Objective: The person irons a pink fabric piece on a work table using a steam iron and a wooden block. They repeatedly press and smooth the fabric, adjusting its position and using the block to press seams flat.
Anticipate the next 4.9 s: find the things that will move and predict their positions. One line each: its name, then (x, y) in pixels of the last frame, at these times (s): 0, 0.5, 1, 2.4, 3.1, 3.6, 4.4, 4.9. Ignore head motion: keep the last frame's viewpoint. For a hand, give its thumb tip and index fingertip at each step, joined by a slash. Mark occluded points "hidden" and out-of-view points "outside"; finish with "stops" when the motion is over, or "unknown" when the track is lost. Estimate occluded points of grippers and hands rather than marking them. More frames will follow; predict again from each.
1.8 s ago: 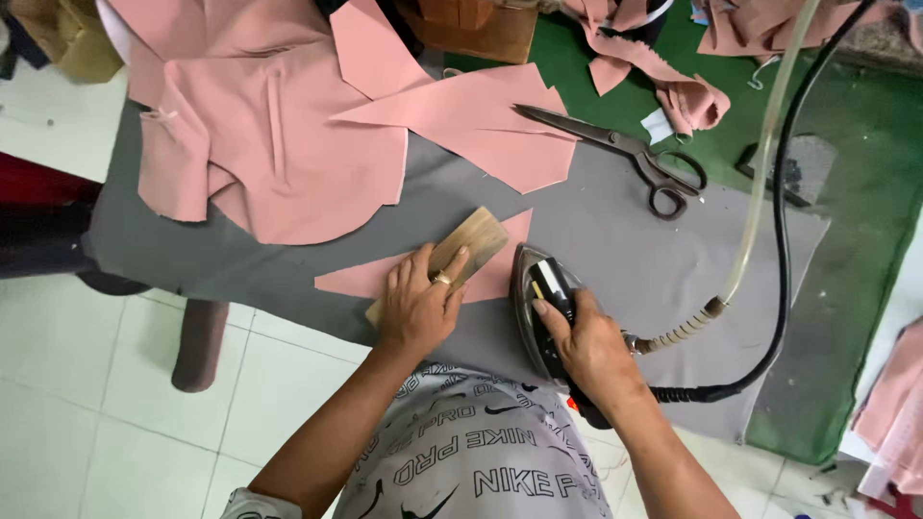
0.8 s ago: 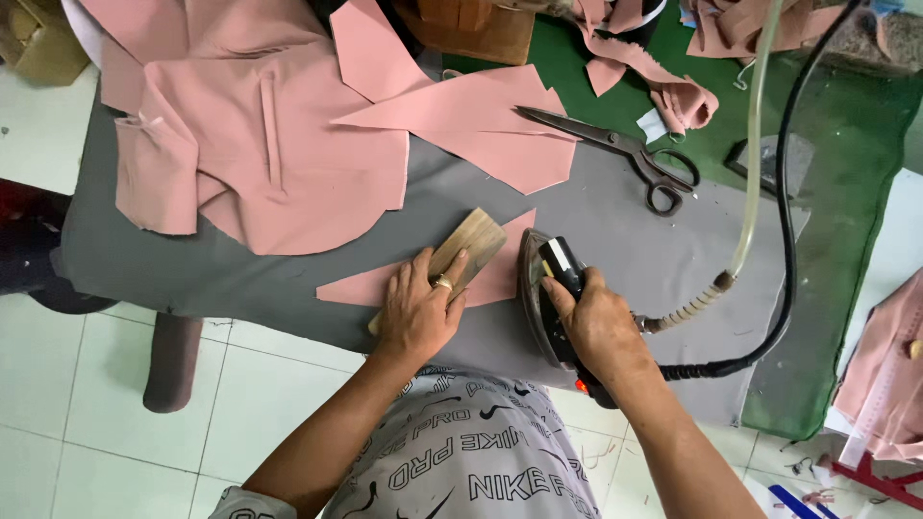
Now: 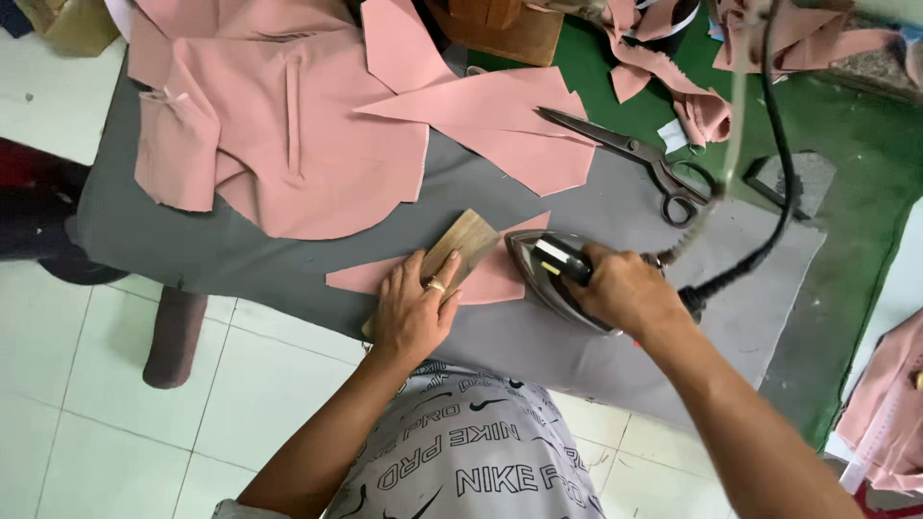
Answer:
black steam iron: (580, 283) (589, 277) (747, 308) (795, 264) stops
wooden block: (436, 271) (430, 271) (524, 257) (439, 197) stops
tapered pink fabric piece: (469, 277) (469, 277) (469, 277) (469, 277) (465, 272) (512, 315) (538, 343) (541, 336)
left hand: (458, 293)/(457, 253) (455, 293)/(451, 253) (549, 278)/(562, 241) (496, 222)/(488, 205) (511, 294)/(517, 289) (548, 338)/(551, 303) (558, 338)/(560, 329) (550, 323)/(556, 320)
right hand: (568, 287)/(584, 266) (582, 274)/(595, 251) (781, 265)/(774, 299) (577, 289)/(580, 284) (538, 291)/(537, 259) (554, 331)/(555, 317) (576, 327)/(572, 329) (576, 314)/(570, 320)

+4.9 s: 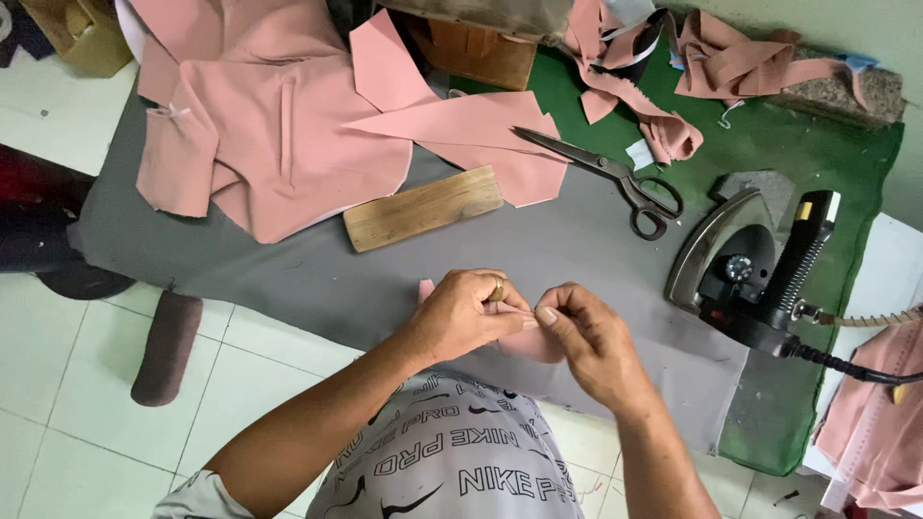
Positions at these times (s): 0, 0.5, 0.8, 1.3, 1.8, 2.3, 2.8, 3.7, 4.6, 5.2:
tapered pink fabric piece: (512, 332) (503, 326) (514, 323) (536, 310) (467, 297) stops
thin dark thread: hidden hidden (506, 293) (527, 280) (543, 269) (544, 265) (548, 265) (556, 237) stops
left hand: (520, 319)/(525, 316) (509, 299)/(511, 306) (482, 279)/(483, 293) (487, 325)/(488, 313) (395, 282)/(382, 273) (504, 344)/(511, 298) (507, 342)/(511, 297) (524, 287)/(521, 281) (536, 296)/(532, 291) (538, 294)/(525, 287)
right hand: (544, 311)/(540, 318) (533, 325)/(536, 323) (545, 327)/(545, 325) (570, 311)/(574, 306) (537, 317)/(545, 311) (548, 271)/(562, 260) (562, 264)/(569, 261) (601, 236)/(625, 202) (532, 305)/(537, 304) (533, 303)/(536, 305)

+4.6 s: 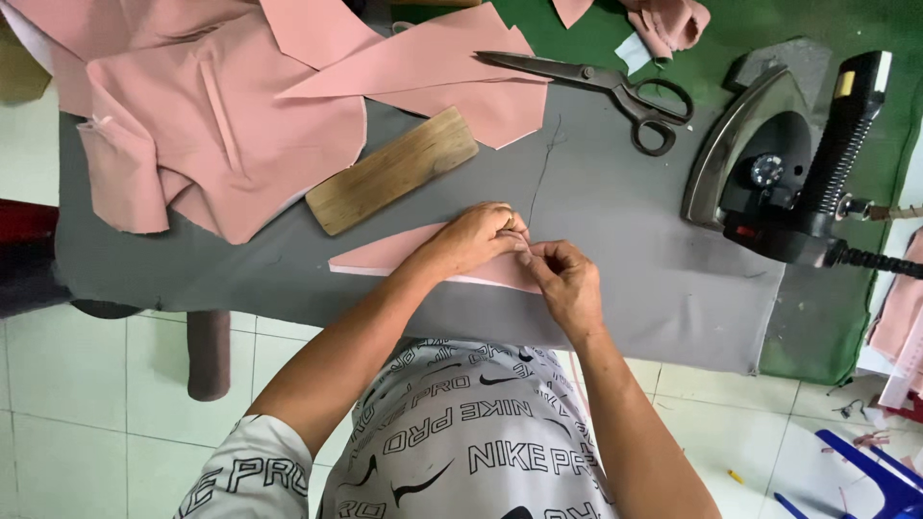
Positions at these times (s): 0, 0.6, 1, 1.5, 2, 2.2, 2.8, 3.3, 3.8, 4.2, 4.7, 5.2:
left hand: (526, 246)/(521, 241) (532, 241)/(517, 236) (521, 253)/(528, 244) (516, 264)/(531, 248) (511, 267)/(534, 248) (516, 271)/(535, 253) (504, 272)/(516, 256) (486, 283)/(471, 252) (463, 264)/(456, 237) (427, 242)/(419, 241) (416, 242)/(412, 251) (414, 243)/(404, 247)
right hand: (524, 256)/(530, 254) (527, 253)/(531, 254) (538, 262)/(563, 252) (542, 279)/(549, 261) (546, 293)/(537, 263) (544, 304)/(540, 267) (492, 313)/(532, 266) (504, 297)/(505, 248) (483, 294)/(472, 247) (462, 308)/(439, 257) (464, 317)/(438, 261) (452, 312)/(422, 267)

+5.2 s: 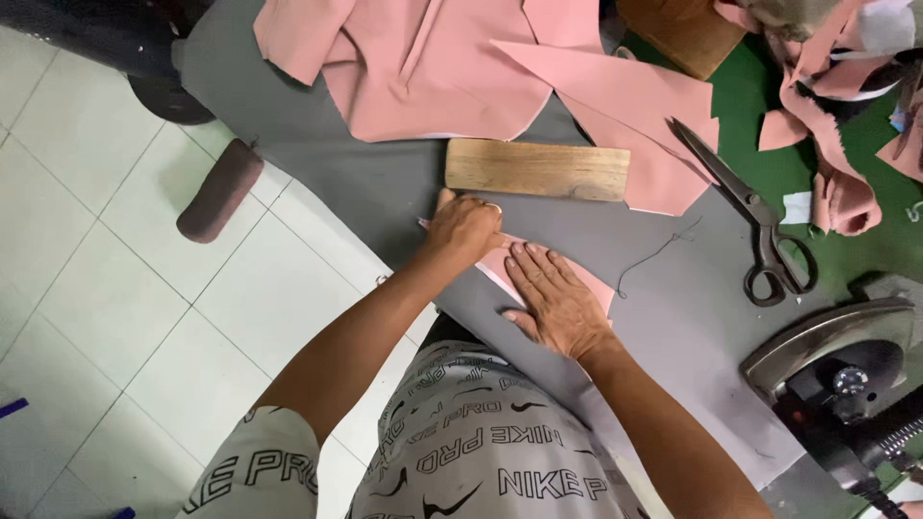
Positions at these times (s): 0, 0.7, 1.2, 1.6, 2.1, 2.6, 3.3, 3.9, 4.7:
black steam iron: (845, 386) (845, 386) (845, 386) (845, 386) (845, 386) (845, 386) (868, 389) (620, 368) (566, 290)
left hand: (505, 236)/(492, 233) (479, 229)/(475, 219) (496, 253)/(500, 233) (497, 266)/(507, 238) (543, 272)/(511, 240) (559, 298)/(515, 241) (563, 303)/(511, 242) (560, 297)/(512, 239) (472, 267)/(479, 247)
right hand: (503, 317)/(505, 262) (500, 317)/(504, 262) (500, 315)/(504, 261) (499, 320)/(506, 264) (517, 354)/(538, 291) (531, 355)/(561, 299) outside/(918, 374) (617, 362)/(641, 381) (523, 296)/(573, 290)

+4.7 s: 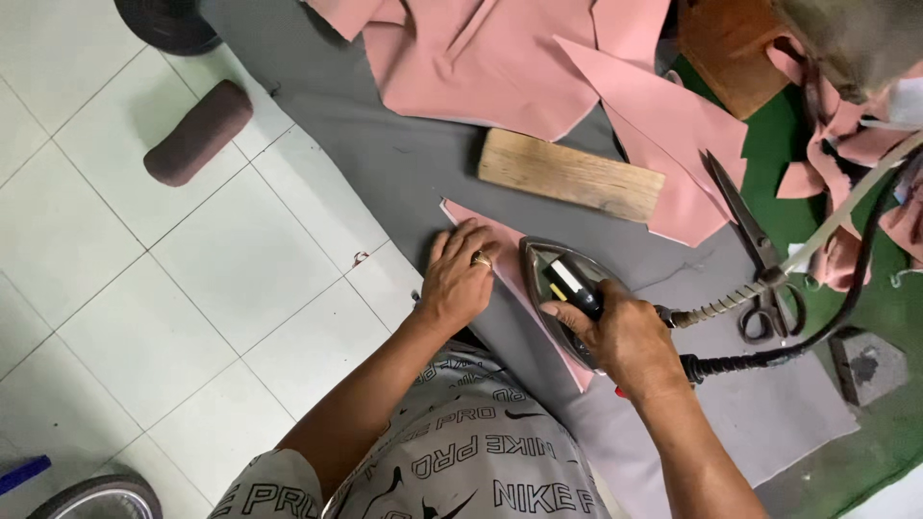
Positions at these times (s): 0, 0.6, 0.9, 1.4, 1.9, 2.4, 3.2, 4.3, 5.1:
black steam iron: (580, 303) (562, 348) (582, 377) (604, 376) (597, 335) (595, 321) (630, 401) (843, 444) (868, 451)
wooden block: (571, 174) (571, 174) (571, 174) (571, 174) (571, 174) (571, 174) (550, 266) (582, 364) (597, 155)
tapered pink fabric piece: (519, 274) (519, 274) (519, 274) (519, 274) (519, 274) (519, 274) (519, 274) (519, 274) (538, 290)
left hand: (491, 265)/(501, 246) (478, 252)/(495, 235) (523, 265)/(499, 240) (537, 278)/(504, 244) (521, 270)/(502, 235) (558, 218)/(557, 181) (568, 314)/(615, 279) (589, 402)/(638, 369) (593, 259)/(596, 257)
right hand: (550, 304)/(594, 305) (515, 365)/(558, 348) (543, 396)/(581, 368) (582, 378)/(621, 405) (568, 338)/(602, 347) (559, 326)/(593, 326) (598, 404)/(630, 414) outside/(888, 464) (750, 411)/(740, 401)

